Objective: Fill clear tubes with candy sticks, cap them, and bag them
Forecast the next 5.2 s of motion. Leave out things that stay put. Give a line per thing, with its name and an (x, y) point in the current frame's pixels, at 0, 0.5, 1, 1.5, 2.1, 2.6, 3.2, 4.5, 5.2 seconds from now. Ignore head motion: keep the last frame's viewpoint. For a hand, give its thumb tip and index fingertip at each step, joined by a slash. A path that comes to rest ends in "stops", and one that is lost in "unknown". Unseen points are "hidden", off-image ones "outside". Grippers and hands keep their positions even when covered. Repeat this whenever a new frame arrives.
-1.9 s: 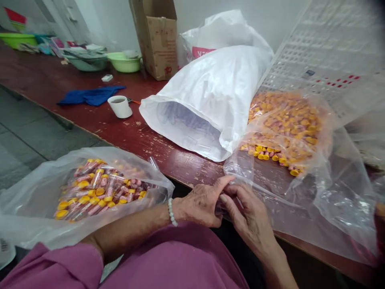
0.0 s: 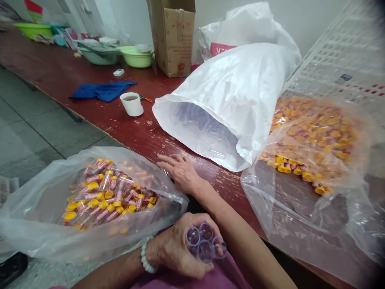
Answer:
bunch of clear tubes: (205, 243) (190, 201) (206, 194) (218, 195) (227, 194) (224, 188) (225, 189) (231, 189) (231, 188)
clear plastic tube: (189, 168) (199, 166) (221, 190) (230, 193) (239, 197) hidden hidden hidden hidden
left hand: (209, 273)/(220, 249) (206, 216)/(201, 195) (220, 204)/(217, 189) (229, 209)/(226, 186) (240, 212)/(231, 187) (235, 199)/(229, 181) (235, 199)/(230, 182) (237, 204)/(237, 185) (235, 203)/(236, 185)
right hand: (169, 176)/(156, 167) (198, 171)/(197, 162) (232, 203)/(227, 191) (235, 211)/(236, 195) (236, 209)/(239, 201) (300, 175)/(312, 171) (295, 181)/(298, 176) (235, 209)/(247, 190) (234, 202)/(246, 189)

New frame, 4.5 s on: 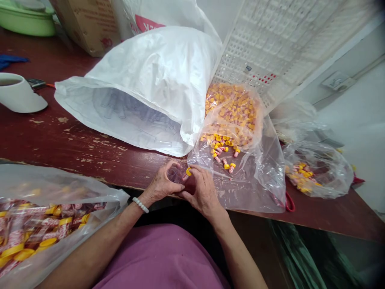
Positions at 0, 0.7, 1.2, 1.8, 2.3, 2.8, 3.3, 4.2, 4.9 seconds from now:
yellow-capped candy stick: (232, 168) (232, 168) (232, 168) (232, 168) (232, 168) (233, 165) (234, 163) (186, 171) hidden
right hand: (181, 191)/(187, 171) (179, 185)/(187, 170) (185, 182)/(188, 172) (181, 192)/(193, 162) (178, 185)/(181, 166) (234, 168)/(236, 161) (231, 162)/(231, 161) (182, 181)/(187, 162) (178, 187)/(179, 164)

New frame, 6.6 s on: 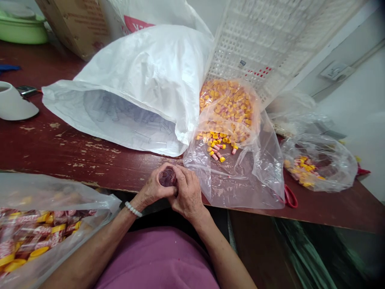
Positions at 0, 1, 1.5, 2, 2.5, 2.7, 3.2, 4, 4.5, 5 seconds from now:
bunch of clear tubes: (168, 177) (174, 183) (175, 183) (175, 185) (176, 187) (175, 185) (176, 186) (174, 182) (168, 181) (165, 180)
yellow-capped candy stick: hidden hidden (185, 175) (183, 178) (182, 182) (181, 183) (182, 179) (181, 177) (196, 179) (36, 216)
yellow-capped candy stick: hidden hidden hidden hidden hidden hidden (192, 183) (186, 179) (197, 166) outside
left hand: (176, 188)/(177, 173) (182, 188)/(182, 176) (183, 187)/(183, 176) (184, 187)/(184, 177) (184, 193)/(181, 181) (184, 192)/(180, 181) (185, 190)/(185, 178) (185, 190)/(183, 175) (177, 183)/(178, 172) (177, 181)/(179, 173)
right hand: (172, 189)/(173, 166) (177, 196)/(178, 172) (178, 194)/(187, 168) (178, 197)/(187, 168) (179, 201)/(182, 179) (177, 201)/(180, 181) (170, 207)/(194, 167) (172, 195)/(183, 165) (183, 180)/(192, 176) (31, 229)/(7, 216)

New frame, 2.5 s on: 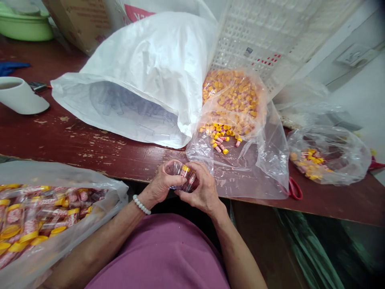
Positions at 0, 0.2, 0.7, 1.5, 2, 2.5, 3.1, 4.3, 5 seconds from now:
bunch of clear tubes: (179, 175) (177, 174) (178, 174) (177, 171) (171, 170) (168, 169) (169, 169) (189, 169) (189, 171)
yellow-capped candy stick: (185, 171) (184, 171) (184, 168) (184, 166) (198, 169) (53, 197) hidden hidden hidden
yellow-capped candy stick: hidden hidden (195, 172) (188, 169) (199, 156) (22, 206) hidden hidden hidden
yellow-capped candy stick: hidden hidden hidden hidden hidden hidden hidden (201, 158) (192, 170)
left hand: (187, 181)/(183, 170) (186, 180)/(183, 171) (187, 178)/(187, 167) (187, 178)/(186, 164) (179, 172)/(181, 162) (179, 170)/(182, 162) (181, 173)/(179, 164) (197, 178)/(195, 169) (198, 180)/(194, 172)
right hand: (181, 189)/(184, 168) (180, 189)/(182, 169) (173, 194)/(196, 156) (175, 183)/(185, 154) (185, 169)/(194, 166) (50, 208)/(29, 196) (188, 147)/(187, 140) (200, 160)/(203, 154) (191, 177)/(191, 172)

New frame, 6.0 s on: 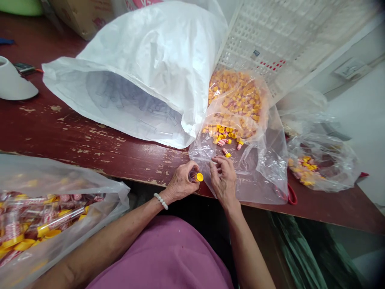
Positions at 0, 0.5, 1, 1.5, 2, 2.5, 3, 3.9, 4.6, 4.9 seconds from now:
yellow-capped candy stick: (226, 153) (224, 151) (218, 159) (209, 170) (198, 170) (197, 170) (197, 171) (198, 169) hidden hidden
yellow-capped candy stick: hidden hidden hidden hidden hidden hidden (230, 144) (195, 179) (193, 181) hidden
right hand: (212, 164)/(211, 159) (220, 157)/(219, 152) (226, 149)/(227, 149) (206, 173)/(201, 167) (212, 171)/(202, 166) (231, 152)/(226, 143) (228, 144)/(228, 142) (198, 183)/(193, 174) (193, 163)/(194, 149) (180, 163)/(184, 150)

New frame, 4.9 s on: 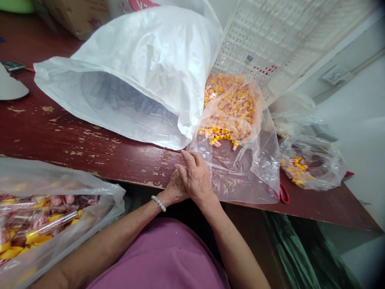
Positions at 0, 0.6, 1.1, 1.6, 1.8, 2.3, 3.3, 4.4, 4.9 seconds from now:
bunch of clear tubes: hidden hidden hidden (196, 180) (191, 182) (190, 185) (184, 183) outside outside
yellow-capped candy stick: hidden hidden hidden hidden hidden hidden (191, 181) outside hidden
yellow-capped candy stick: hidden hidden hidden hidden hidden (190, 184) (179, 182) outside hidden
right hand: (177, 165)/(181, 152) (172, 161)/(174, 146) (176, 160)/(178, 148) (192, 176)/(192, 164) (191, 182)/(189, 172) (189, 192)/(191, 177) (198, 193)/(200, 180) (186, 189)/(186, 181) (186, 190)/(185, 182)

